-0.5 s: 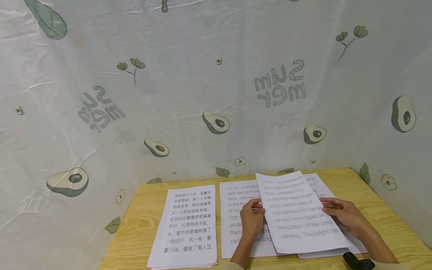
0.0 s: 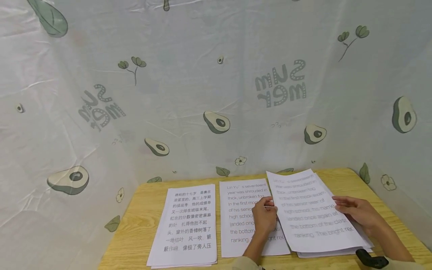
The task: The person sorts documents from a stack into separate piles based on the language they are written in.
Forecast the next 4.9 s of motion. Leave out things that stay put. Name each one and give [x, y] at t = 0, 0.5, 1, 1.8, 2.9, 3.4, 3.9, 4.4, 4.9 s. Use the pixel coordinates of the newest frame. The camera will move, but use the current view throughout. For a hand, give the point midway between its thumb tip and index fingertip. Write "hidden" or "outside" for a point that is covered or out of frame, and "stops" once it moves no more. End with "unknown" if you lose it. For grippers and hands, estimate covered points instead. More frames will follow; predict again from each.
white sheet with English text: [251, 216] [251, 216] [251, 216] [251, 216] [251, 216] [251, 216] [246, 213] [249, 213] [263, 207]
left hand: [279, 203] [287, 203] [280, 200] [240, 199] [223, 205] [225, 209] [225, 205] [227, 203] [237, 198]
right hand: [338, 201] [345, 202] [347, 202] [308, 200] [275, 205] [274, 206] [273, 206] [276, 203] [292, 196]

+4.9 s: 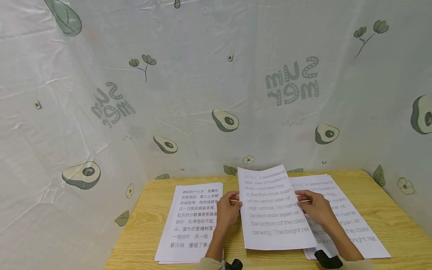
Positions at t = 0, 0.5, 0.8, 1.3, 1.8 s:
white sheet with English text: [271, 208] [287, 208] [297, 208] [311, 210] hidden
left hand: [244, 197] [260, 198] [268, 199] [281, 201] unknown
right hand: [301, 198] [318, 198] [328, 199] [341, 199] unknown

